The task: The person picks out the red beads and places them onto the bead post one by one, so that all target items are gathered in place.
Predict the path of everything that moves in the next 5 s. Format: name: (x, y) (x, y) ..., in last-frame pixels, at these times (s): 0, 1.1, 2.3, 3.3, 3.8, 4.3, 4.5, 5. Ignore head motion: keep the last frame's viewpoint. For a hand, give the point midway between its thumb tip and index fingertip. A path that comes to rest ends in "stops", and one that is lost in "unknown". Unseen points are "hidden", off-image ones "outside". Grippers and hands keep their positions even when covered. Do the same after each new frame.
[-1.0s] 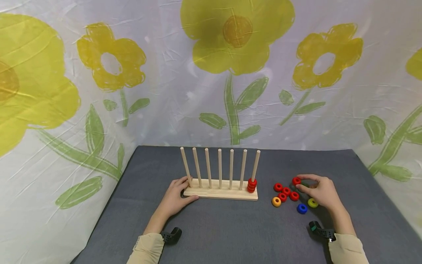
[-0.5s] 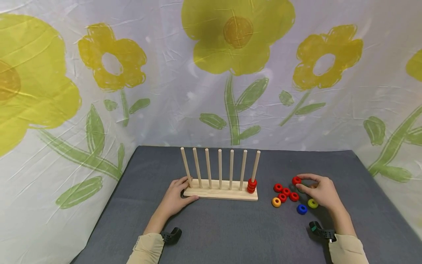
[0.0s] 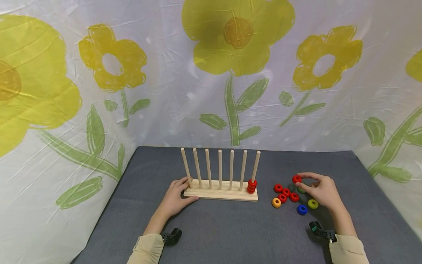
red wooden bead: (297, 179) (294, 175) (286, 174) (278, 174) (275, 173) (274, 170) (273, 169) (271, 166)
right hand: (290, 179) (286, 175) (280, 174) (271, 175) (270, 174) (269, 171) (268, 169) (265, 166)

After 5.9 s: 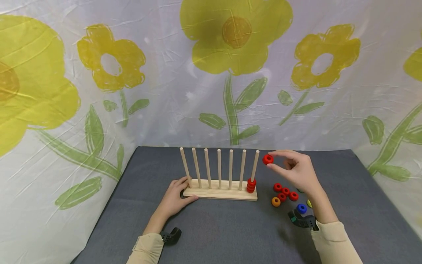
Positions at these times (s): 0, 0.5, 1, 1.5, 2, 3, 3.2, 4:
red wooden bead: (268, 159) (266, 154) (265, 150) (262, 150) (260, 150) (258, 152) stops
right hand: (263, 160) (260, 156) (261, 152) (256, 151) (255, 151) (253, 153) stops

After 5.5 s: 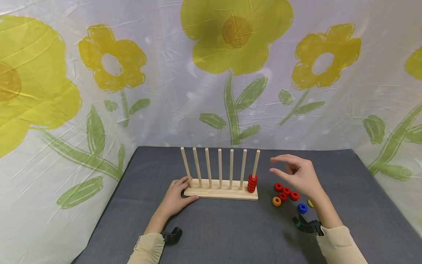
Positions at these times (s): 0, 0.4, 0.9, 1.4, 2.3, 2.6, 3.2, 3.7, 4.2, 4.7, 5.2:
right hand: (264, 166) (273, 172) (285, 178) (289, 182) (290, 185) (290, 187) (290, 187) (292, 188) (290, 188) stops

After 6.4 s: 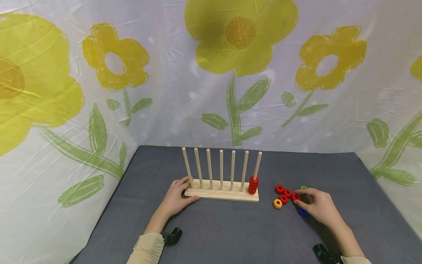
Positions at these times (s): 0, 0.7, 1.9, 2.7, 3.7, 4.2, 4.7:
red wooden bead: (295, 198) (296, 196) (296, 192) (297, 191) (297, 186) (295, 185) (292, 182)
right hand: (287, 196) (287, 195) (288, 191) (288, 189) (288, 186) (286, 184) (283, 181)

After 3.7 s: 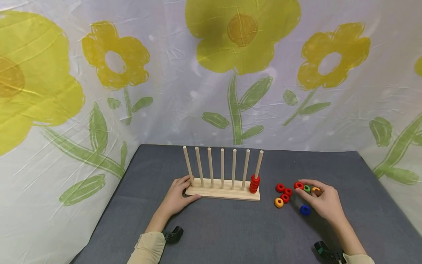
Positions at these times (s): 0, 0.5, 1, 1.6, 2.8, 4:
red wooden bead: (299, 186) (297, 184) (293, 181) (289, 177) (280, 173) (273, 169)
right hand: (289, 185) (288, 183) (284, 181) (281, 177) (272, 173) (266, 168)

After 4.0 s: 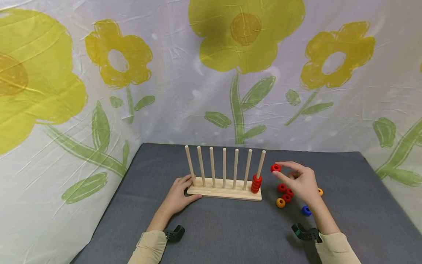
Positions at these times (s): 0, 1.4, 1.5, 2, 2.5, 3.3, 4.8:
red wooden bead: (276, 169) (274, 158) (274, 157) (274, 154) (274, 152) (275, 148) (266, 149)
right hand: (268, 168) (266, 157) (266, 157) (266, 154) (266, 152) (268, 149) (258, 148)

